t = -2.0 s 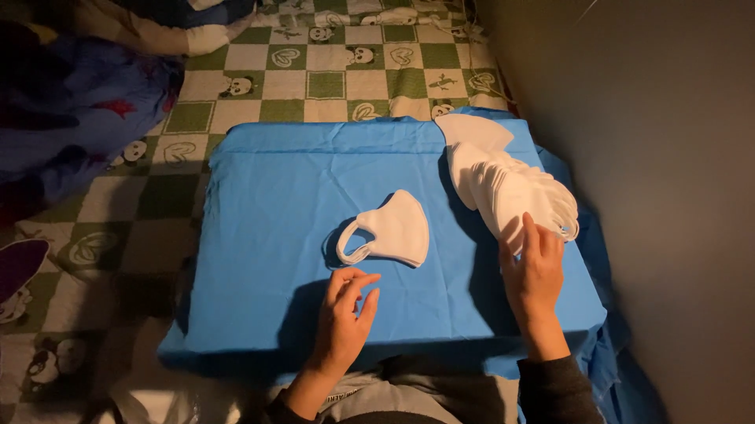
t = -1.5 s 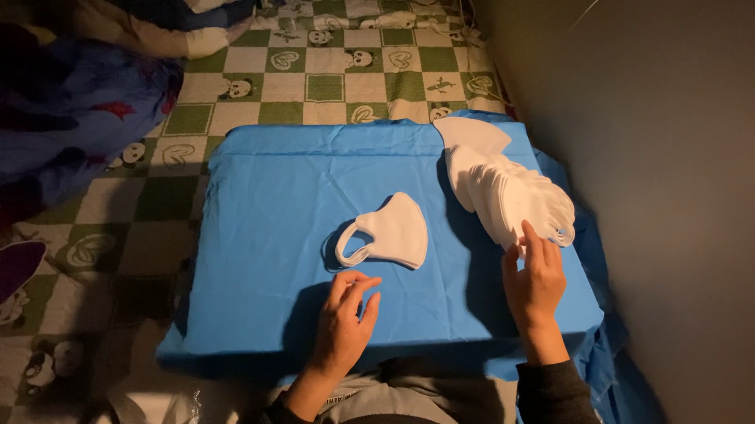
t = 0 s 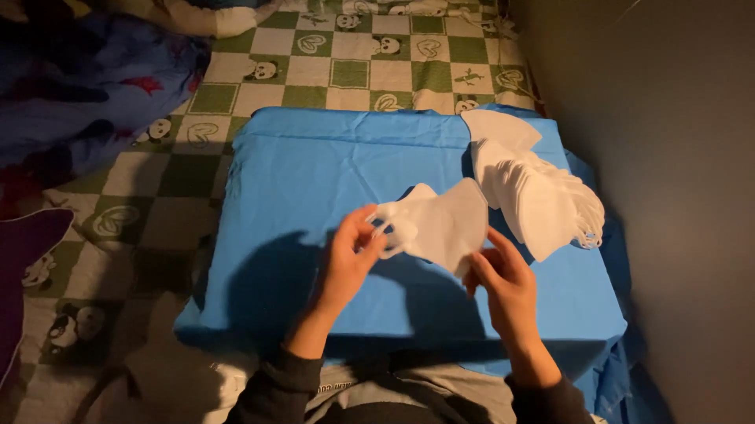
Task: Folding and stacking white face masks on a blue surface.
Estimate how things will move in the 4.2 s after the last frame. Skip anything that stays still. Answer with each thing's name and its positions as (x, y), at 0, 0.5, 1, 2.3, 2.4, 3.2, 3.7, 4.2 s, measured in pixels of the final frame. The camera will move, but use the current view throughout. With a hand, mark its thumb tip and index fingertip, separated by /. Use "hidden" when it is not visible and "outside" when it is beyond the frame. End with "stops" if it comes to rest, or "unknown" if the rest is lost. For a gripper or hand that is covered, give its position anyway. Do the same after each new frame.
white face mask: (441, 227) (414, 220) (412, 221) (414, 223) (414, 223) hidden hidden hidden
white face mask: (547, 214) (547, 214) (547, 214) (546, 217) (559, 214) (432, 214) (412, 219) (413, 217)
left hand: (382, 241)/(377, 212) (363, 228)/(368, 210) (365, 229)/(366, 213) (385, 276)/(393, 267) (383, 276)/(390, 266) (374, 224)/(375, 203) (374, 228)/(371, 211) (369, 225)/(364, 206)
right hand: (474, 256)/(481, 227) (447, 235)/(446, 207) (442, 239)/(436, 222) (536, 237)/(548, 225) (558, 238)/(564, 232) (467, 235)/(474, 209) (444, 233)/(444, 209) (444, 237)/(440, 220)

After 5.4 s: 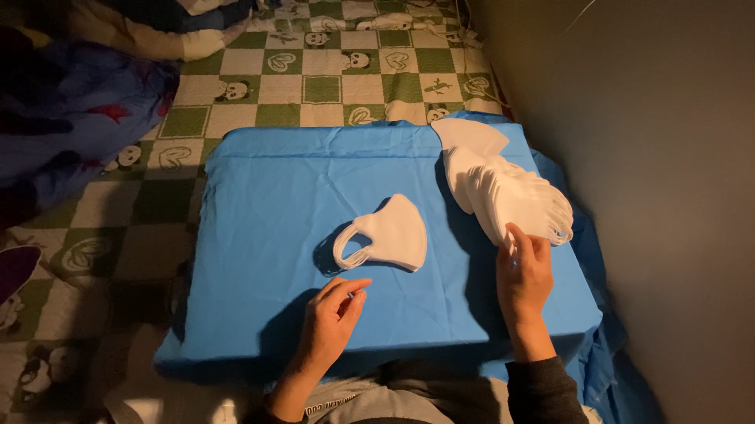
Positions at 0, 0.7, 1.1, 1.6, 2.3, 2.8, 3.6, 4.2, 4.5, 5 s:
white face mask: (525, 212) (534, 231) (423, 252) (393, 229) (388, 231) (387, 228) (387, 228) (387, 228) hidden hidden
white face mask: hidden hidden (515, 214) (515, 214) (515, 214) (515, 214) (516, 211) (434, 258) (403, 235) (394, 232)
left hand: (363, 298)/(369, 287) (363, 292)/(367, 279) (371, 265)/(365, 232) (350, 232)/(349, 217) (348, 237)/(347, 223) (336, 264)/(340, 255) (385, 309)/(392, 301) (393, 277)/(372, 232) (355, 230)/(358, 216) (355, 236)/(351, 220)
right hand: (504, 244)/(509, 226) (539, 264)/(546, 251) (460, 279)/(459, 249) (428, 237)/(427, 210) (420, 239)/(412, 229) (486, 240)/(491, 219) (515, 237)/(518, 225) (476, 276)/(472, 257) (441, 247)/(448, 216) (424, 239)/(422, 218)

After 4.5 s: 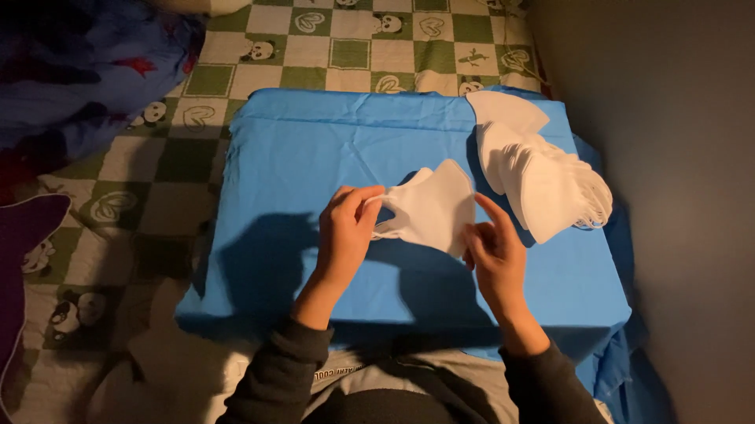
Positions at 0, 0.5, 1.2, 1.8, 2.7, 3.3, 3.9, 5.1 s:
white face mask: (550, 198) (550, 198) (550, 198) (558, 191) (515, 224) (424, 205) (416, 208) (447, 198)
left hand: (379, 203)/(383, 189) (377, 210)/(374, 194) (380, 223)/(373, 200) (395, 283)/(399, 271) (418, 245)/(397, 196) (374, 199)/(379, 183) (371, 214)/(372, 197) (383, 279)/(387, 272)
right hand: (467, 226)/(478, 195) (448, 218)/(448, 196) (470, 222)/(472, 199) (526, 231)/(545, 203) (548, 273)/(566, 232) (458, 227)/(460, 198) (447, 230)/(443, 204) (519, 220)/(539, 191)

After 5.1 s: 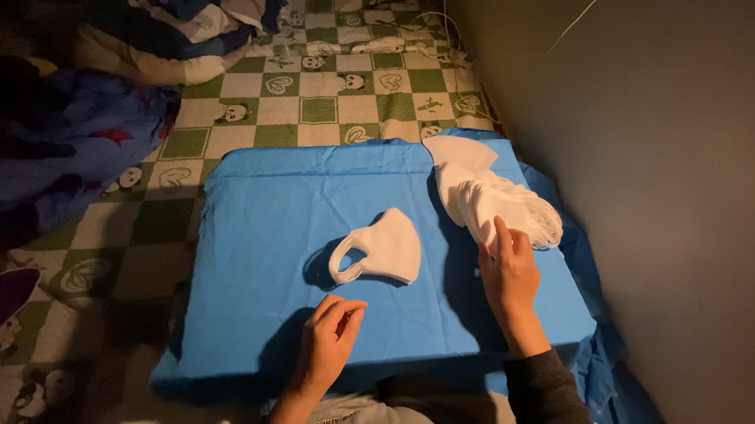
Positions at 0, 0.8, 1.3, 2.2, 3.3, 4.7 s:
white face mask: (504, 216) (494, 233) (414, 254) (387, 243) (382, 239) (382, 239)
white face mask: hidden hidden (501, 222) (501, 222) (501, 215) (420, 266)
left hand: (360, 315)/(363, 308) (358, 304)/(362, 294) (358, 267)/(361, 244) (347, 242)/(348, 226) (383, 320)/(388, 305) (377, 283)/(375, 249)
right hand: (483, 246)/(496, 218) (517, 263)/(524, 247) (457, 277)/(456, 246) (422, 250)/(419, 225) (482, 248)/(496, 219) (461, 290)/(461, 249)

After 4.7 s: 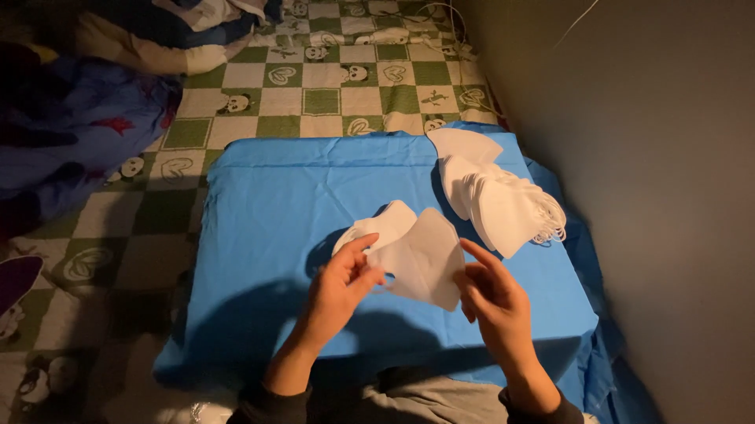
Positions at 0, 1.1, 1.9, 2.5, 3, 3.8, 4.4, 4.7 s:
white face mask: (422, 259) (389, 235) (389, 239) (389, 239) (389, 239) hidden hidden hidden
white face mask: (507, 218) (507, 218) (507, 218) (506, 213) (496, 231) (401, 249) (386, 239) (383, 240)
left hand: (378, 276)/(377, 242) (350, 242)/(346, 226) (385, 308)/(390, 291) (388, 316)/(394, 301) (385, 307)/(389, 293) (351, 238)/(361, 227) (348, 236)/(348, 220) (351, 244)/(345, 225)
right hand: (463, 284)/(463, 243) (422, 246)/(413, 224) (483, 242)/(498, 211) (487, 244)/(494, 225) (521, 259)/(523, 245) (441, 256)/(449, 226) (422, 242)/(420, 219) (420, 244)/(415, 224)

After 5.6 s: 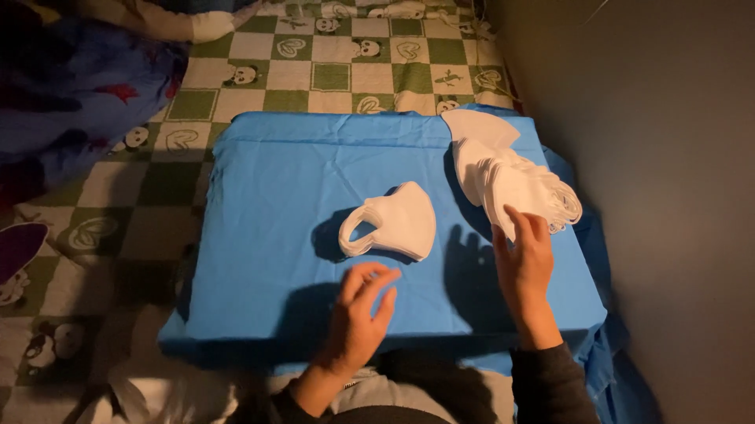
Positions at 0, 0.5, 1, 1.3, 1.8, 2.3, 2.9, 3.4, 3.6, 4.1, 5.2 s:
white face mask: (520, 198) (521, 197) (487, 235) (431, 241) (403, 219) (399, 221) (398, 221) (398, 221) (398, 221) (398, 221) hidden
white face mask: hidden hidden (506, 222) (506, 222) (506, 222) (506, 222) (506, 222) (500, 229) (508, 232) (436, 274) (390, 224)
left hand: (392, 294)/(396, 272) (401, 306)/(408, 289) (392, 286)/(395, 266) (401, 260)/(386, 210) (360, 214)/(363, 196) (363, 220)/(360, 203) (363, 246)/(363, 228) (391, 295)/(397, 286) (390, 297)/(398, 287) (399, 289)/(378, 240) (359, 223)/(358, 203)
right hand: (494, 230)/(505, 207) (503, 229)/(514, 204) (503, 257)/(513, 224) (476, 258)/(486, 217) (443, 226)/(443, 200) (434, 225)/(431, 203) (464, 221)/(484, 194) (475, 226)/(510, 182) (495, 236)/(511, 199) (492, 285)/(503, 244) (433, 223)/(430, 202)

